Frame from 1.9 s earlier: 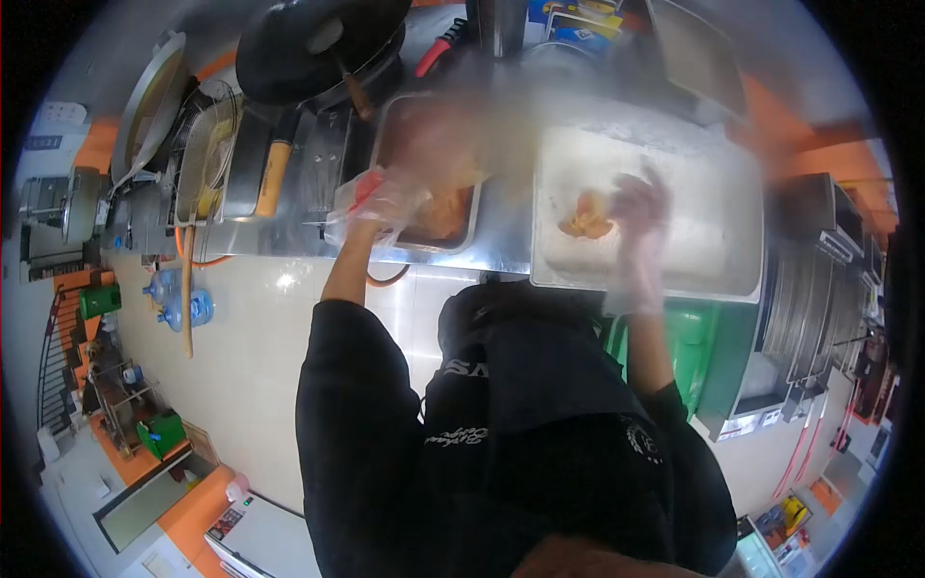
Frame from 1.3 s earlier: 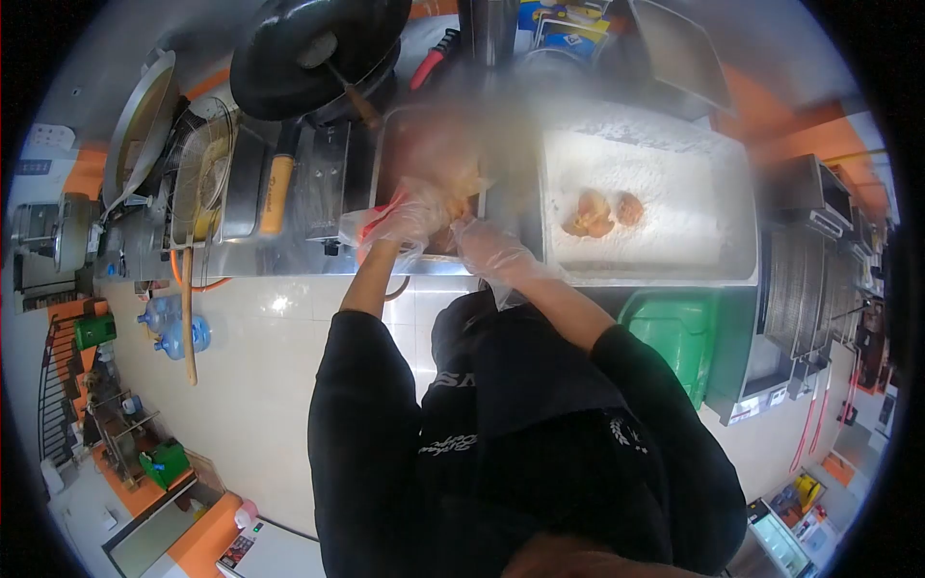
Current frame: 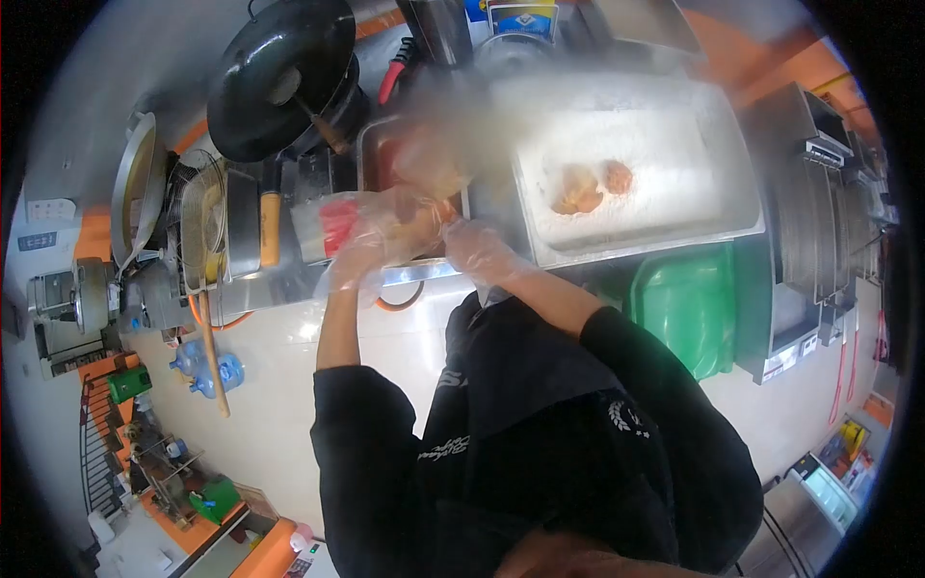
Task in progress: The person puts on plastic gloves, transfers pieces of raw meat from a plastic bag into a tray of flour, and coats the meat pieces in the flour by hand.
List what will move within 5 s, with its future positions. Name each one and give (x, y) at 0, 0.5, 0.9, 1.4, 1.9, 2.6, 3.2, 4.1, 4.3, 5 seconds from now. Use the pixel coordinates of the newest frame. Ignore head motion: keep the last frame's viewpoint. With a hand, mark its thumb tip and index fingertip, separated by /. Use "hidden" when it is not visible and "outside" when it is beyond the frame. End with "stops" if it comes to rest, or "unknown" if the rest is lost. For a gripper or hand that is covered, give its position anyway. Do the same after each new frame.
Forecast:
clear plastic bag with red print: (373, 227) (386, 222) (395, 227) (377, 227) (396, 222) (371, 237) (344, 242) (368, 209) (391, 202) (343, 223)
long raw meat piece: (419, 221) (356, 237) (427, 188) (659, 160) (657, 172) stops
orange raw meat chunk: hidden hidden hidden hidden hidden (416, 216) (391, 223) (529, 169) (624, 195) (636, 192)
left hand: (396, 235)/(392, 224) (344, 237)/(342, 225) (445, 165)/(436, 152) (335, 253)/(334, 249) (420, 217)/(417, 208) (406, 229)/(402, 222) (371, 230)/(373, 227) (566, 175)/(562, 159) (642, 191)/(640, 185) (314, 320)/(307, 281)
right hand: (456, 240)/(461, 230) (442, 227)/(434, 217) (461, 185)/(449, 188) (662, 153)/(659, 155) (571, 175)/(571, 158) (449, 224)/(448, 213) (410, 235)/(411, 226) (405, 236)/(397, 232) (414, 238)/(404, 233) (417, 254)/(410, 246)

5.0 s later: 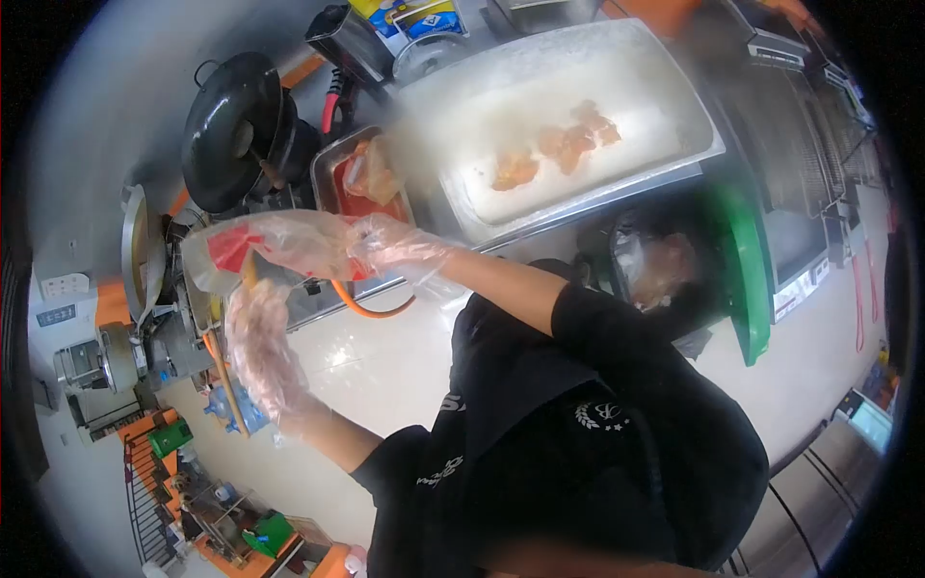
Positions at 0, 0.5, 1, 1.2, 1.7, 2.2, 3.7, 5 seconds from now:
clear plastic bag with red print: (282, 246) (479, 95) (701, 275) (672, 269) (663, 224) hidden hidden hidden
left hand: (246, 321)/(246, 294) (296, 275)/(302, 246) (449, 166)/(444, 145) (470, 151)/(463, 137) (468, 149)/(463, 141) (475, 129)/(464, 113) (521, 126)/(533, 142) (519, 171)/(511, 180)
right hand: (349, 258)/(346, 254) (589, 227)/(563, 201) (704, 321)/(698, 311) (682, 318)/(680, 311) (676, 173)/(668, 166) (643, 88)/(636, 87) (598, 136)/(596, 135) (530, 137)/(521, 131)

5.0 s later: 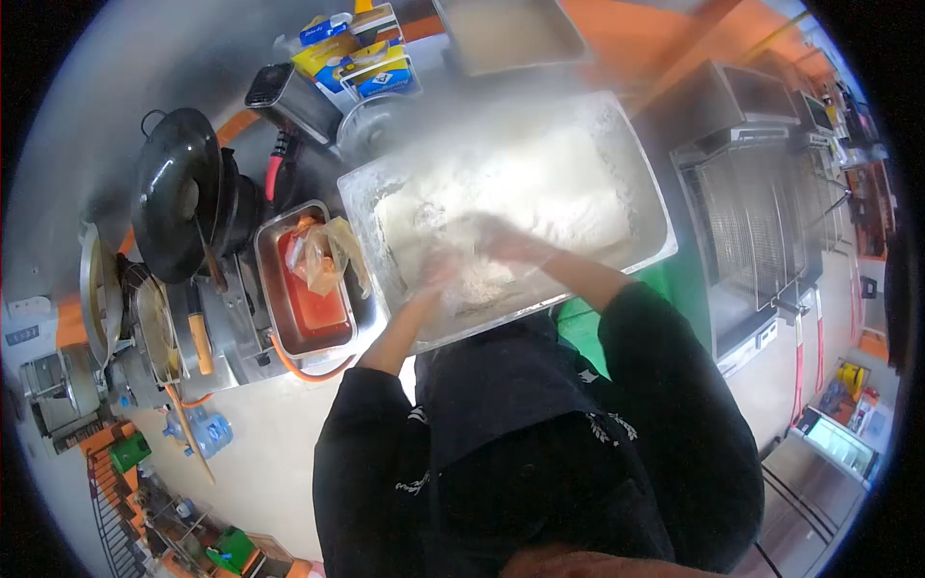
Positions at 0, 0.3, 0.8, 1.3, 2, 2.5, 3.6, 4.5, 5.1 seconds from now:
left hand: (459, 259)/(452, 264) (440, 197)/(431, 193) (436, 183)/(439, 190) (417, 213)/(406, 205) (450, 258)/(442, 244) (424, 223)/(416, 214) (413, 229)/(410, 224) (419, 216)/(435, 211) (398, 210)/(405, 210)
right hand: (471, 240)/(462, 230) (460, 203)/(454, 198) (480, 191)/(464, 170) (424, 262)/(411, 234) (480, 182)/(483, 152) (425, 269)/(419, 254) (471, 255)/(471, 219) (456, 223)/(459, 204) (462, 213)/(467, 188)

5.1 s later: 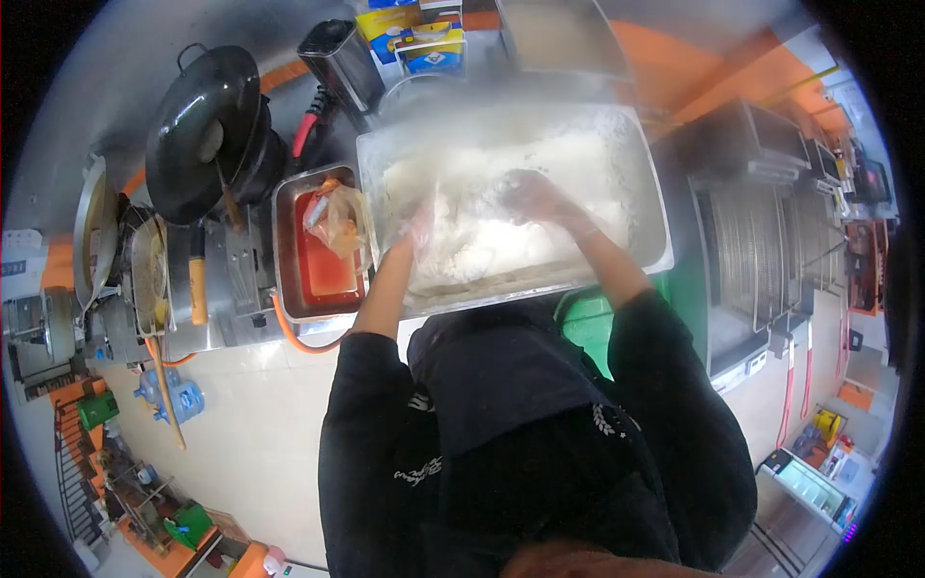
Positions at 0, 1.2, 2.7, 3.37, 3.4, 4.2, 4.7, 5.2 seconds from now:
left hand: (437, 182)/(438, 186) (438, 208)/(429, 198) (486, 253)/(474, 248) (446, 214)/(457, 212) (445, 211)/(458, 210) (464, 234)/(465, 214) (424, 215)/(437, 213) (463, 249)/(459, 247)
right hand: (499, 196)/(503, 174) (512, 190)/(510, 186) (485, 194)/(489, 153) (475, 284)/(466, 273) (471, 286)/(460, 273) (487, 226)/(480, 200) (471, 212)/(465, 199) (490, 260)/(487, 248)

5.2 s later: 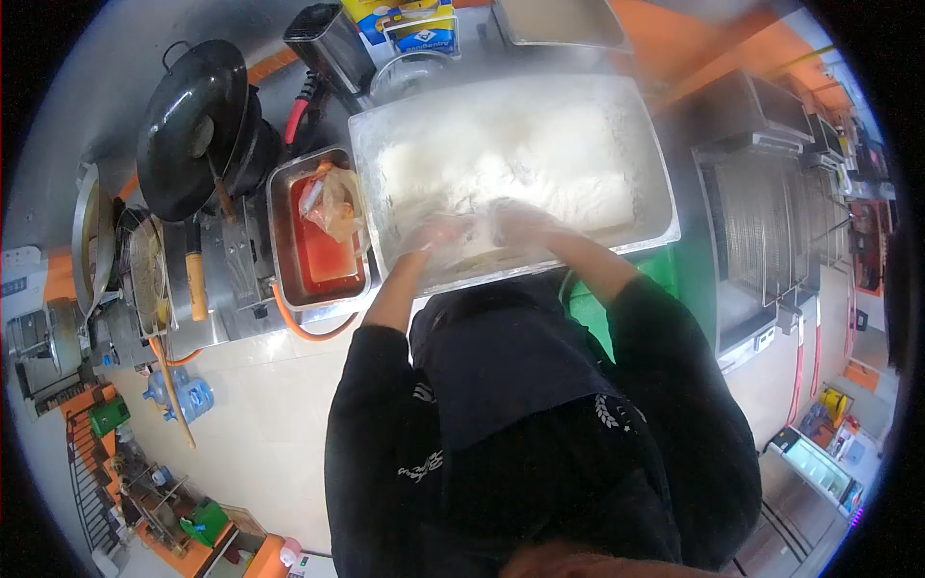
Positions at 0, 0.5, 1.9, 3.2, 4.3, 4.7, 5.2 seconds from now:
left hand: (464, 227)/(459, 225) (431, 189)/(434, 190) (456, 182)/(467, 187) (452, 175)/(443, 174) (453, 183)/(449, 190) (470, 204)/(461, 204) (461, 189)/(455, 190)
right hand: (492, 236)/(488, 224) (447, 271)/(445, 249) (480, 200)/(479, 192) (460, 178)/(468, 178) (492, 186)/(491, 161) (484, 194)/(471, 186) (494, 182)/(488, 176)

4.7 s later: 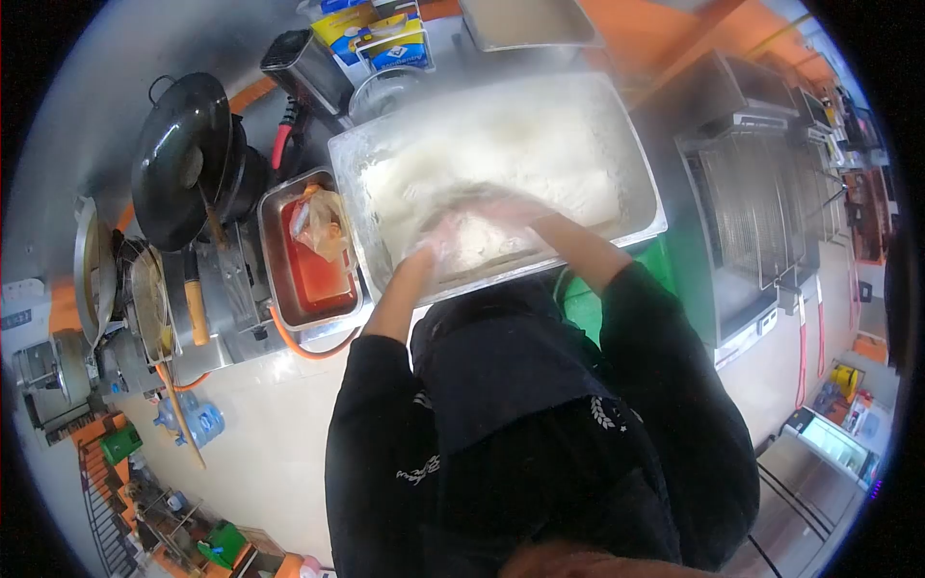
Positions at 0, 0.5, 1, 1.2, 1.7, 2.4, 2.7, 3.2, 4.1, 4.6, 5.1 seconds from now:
left hand: (454, 214)/(446, 215) (442, 200)/(438, 201) (408, 173)/(416, 177) (428, 169)/(425, 170) (445, 159)/(431, 153) (427, 196)/(423, 189) (441, 210)/(437, 199) (450, 215)/(447, 206) (430, 234)/(428, 241) stops
right hand: (465, 203)/(453, 196) (473, 191)/(468, 185) (471, 171)/(462, 144) (455, 172)/(448, 153) (470, 139)/(465, 148) (474, 177)/(468, 183) (464, 188)/(467, 193) (458, 254)/(455, 234) (485, 183)/(478, 175) (517, 177)/(514, 169) (529, 187)/(526, 184)

